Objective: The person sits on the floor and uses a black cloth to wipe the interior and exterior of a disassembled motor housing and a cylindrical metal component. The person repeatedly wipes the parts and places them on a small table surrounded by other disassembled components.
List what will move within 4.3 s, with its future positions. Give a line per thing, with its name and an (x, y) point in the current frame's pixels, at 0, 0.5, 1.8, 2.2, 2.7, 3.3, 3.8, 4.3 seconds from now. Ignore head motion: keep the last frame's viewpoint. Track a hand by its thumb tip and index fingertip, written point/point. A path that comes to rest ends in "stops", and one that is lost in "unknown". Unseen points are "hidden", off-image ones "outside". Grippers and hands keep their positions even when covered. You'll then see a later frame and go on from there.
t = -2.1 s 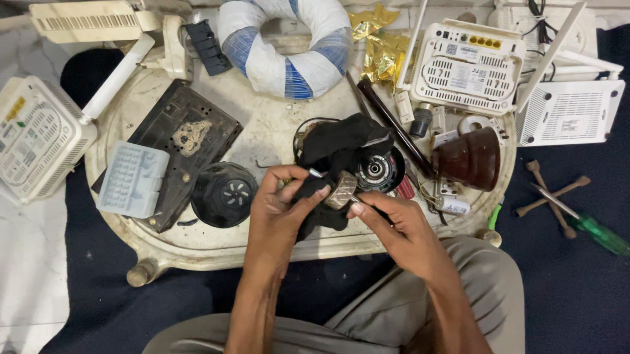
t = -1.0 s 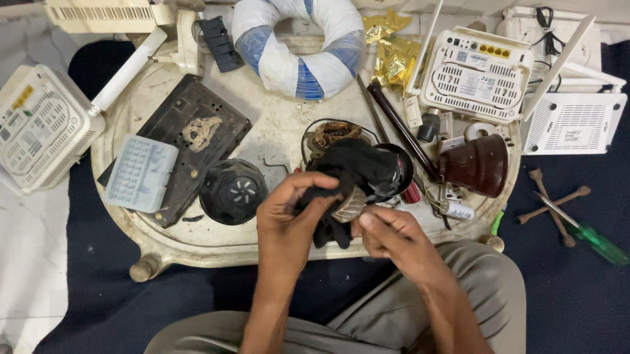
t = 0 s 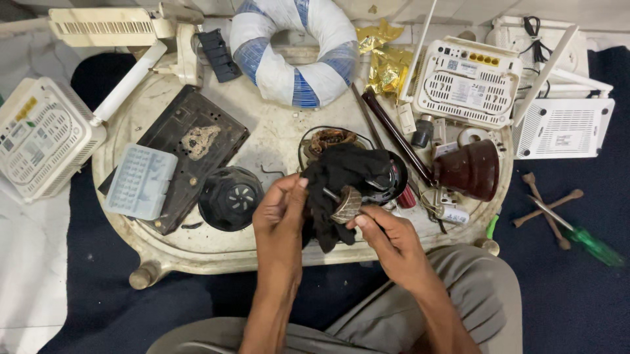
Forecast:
black cloth: (338, 179) (344, 184) (338, 166) (312, 175) (344, 167) (336, 167) (338, 161) (335, 158)
cylindrical metal rotor with shaft: (348, 206) (365, 202) (365, 206) (364, 208) (377, 210) (359, 200) (353, 203) (349, 201)
left hand: (302, 183)/(312, 179) (319, 194)/(327, 184) (341, 205)/(333, 185) (276, 187)/(282, 176) (352, 214)/(353, 182) (333, 197)/(319, 192) (335, 200)/(315, 188) (329, 197)/(312, 192)
right hand: (362, 222)/(352, 223) (376, 212)/(370, 212) (380, 214)/(359, 208) (384, 218)/(361, 217) (391, 214)/(387, 238) (375, 214)/(361, 225) (367, 219)/(358, 204) (363, 219)/(365, 209)

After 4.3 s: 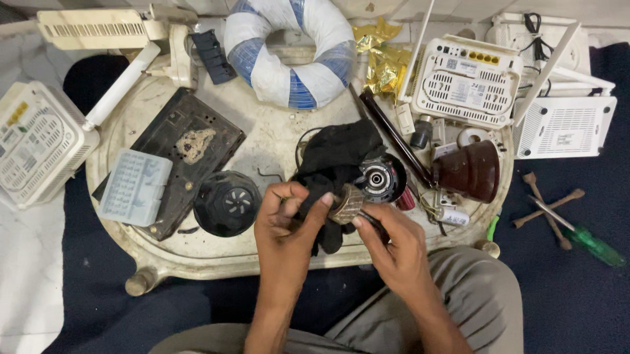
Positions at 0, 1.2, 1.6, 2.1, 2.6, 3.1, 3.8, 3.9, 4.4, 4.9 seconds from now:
black cloth: (332, 162) (328, 162) (327, 162) (326, 163) (327, 163) (323, 163) (336, 162) (335, 162) (332, 170) (342, 155)
cylindrical metal rotor with shaft: (346, 205) (339, 201) (340, 204) (337, 200) (350, 196) (363, 192) (361, 201) (360, 201) (371, 183) (366, 188)
left hand: (327, 201)/(309, 196) (310, 191)/(304, 185) (310, 194)/(308, 187) (306, 191)/(303, 186) (308, 190)/(302, 182) (337, 209)/(339, 186) (325, 191)/(323, 177) (313, 188)/(310, 176) (324, 198)/(318, 182) (347, 203)/(344, 191)
right hand: (361, 223)/(363, 212) (361, 214)/(362, 202) (351, 218)/(360, 200) (356, 213)/(359, 203) (372, 205)/(360, 210) (386, 200)/(371, 215) (382, 205)/(372, 223) (381, 205)/(371, 222) (393, 194)/(378, 211) (381, 195)/(379, 219)

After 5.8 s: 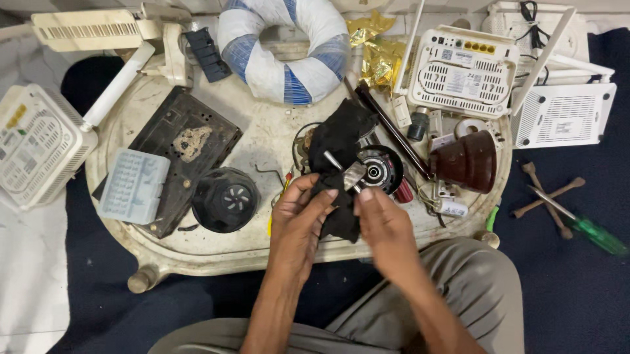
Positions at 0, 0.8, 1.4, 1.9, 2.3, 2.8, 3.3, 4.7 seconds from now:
black cloth: (335, 157) (319, 185) (244, 252) (198, 298) (162, 303) (246, 307) (238, 310) (259, 271)
cylindrical metal rotor with shaft: (352, 176) (380, 166) (368, 183) (339, 201) (342, 202) (331, 211) (322, 220) hidden
black cup-shaped motor housing: (225, 200) (225, 200) (225, 200) (225, 200) (225, 200) (225, 200) (225, 200) (374, 235)
left hand: (332, 194)/(328, 180) (273, 189)/(279, 163) (171, 249)/(180, 214) (167, 319)/(152, 327) (139, 318)/(123, 334) (216, 281)/(210, 300) (237, 284)/(216, 290) (245, 265)/(221, 250)
right hand: (369, 195)/(358, 217) (398, 177)/(384, 204) (388, 199)/(373, 225) (357, 218)/(348, 237) (354, 214)/(349, 230) (343, 223)/(341, 234) (316, 236)/(328, 211) (334, 239)/(426, 232)

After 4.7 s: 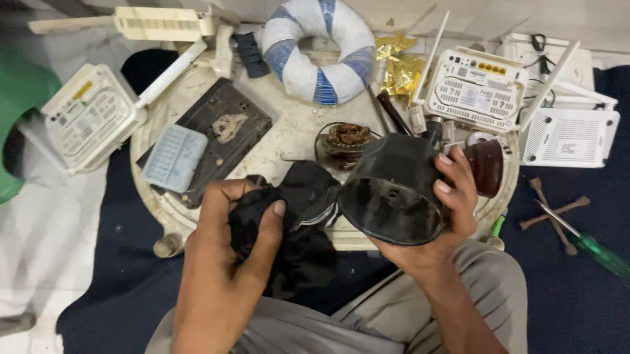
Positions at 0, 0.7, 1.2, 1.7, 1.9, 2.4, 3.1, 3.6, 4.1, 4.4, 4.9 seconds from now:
black cloth: (290, 221) (302, 192) (285, 207) (310, 209) (314, 212) (325, 197) (361, 256) (310, 224) (323, 211) (359, 206) (337, 214)
black cup-shaped motor housing: (396, 191) (388, 183) (367, 180) (372, 197) (362, 199) (353, 193) (354, 197) (370, 182) (404, 182) (403, 183) (400, 185)
left hand: (279, 213)/(259, 199) (291, 234)/(249, 200) (355, 233)/(358, 209) (396, 283)/(372, 206) (391, 270)/(363, 219) (360, 210)/(358, 205) (337, 199)/(360, 200) (236, 189)/(274, 182) (273, 200)/(281, 188) (353, 224)/(331, 185) (328, 223)/(316, 209)
right hand: (354, 208)/(441, 188) (350, 201)/(430, 181) (347, 223)/(386, 182) (352, 236)/(373, 171) (354, 236)/(359, 173) (387, 180)/(363, 170) (384, 180)/(361, 169) (414, 157)/(369, 148) (458, 164)/(409, 134) (456, 168)/(412, 136) (455, 170)/(414, 137)

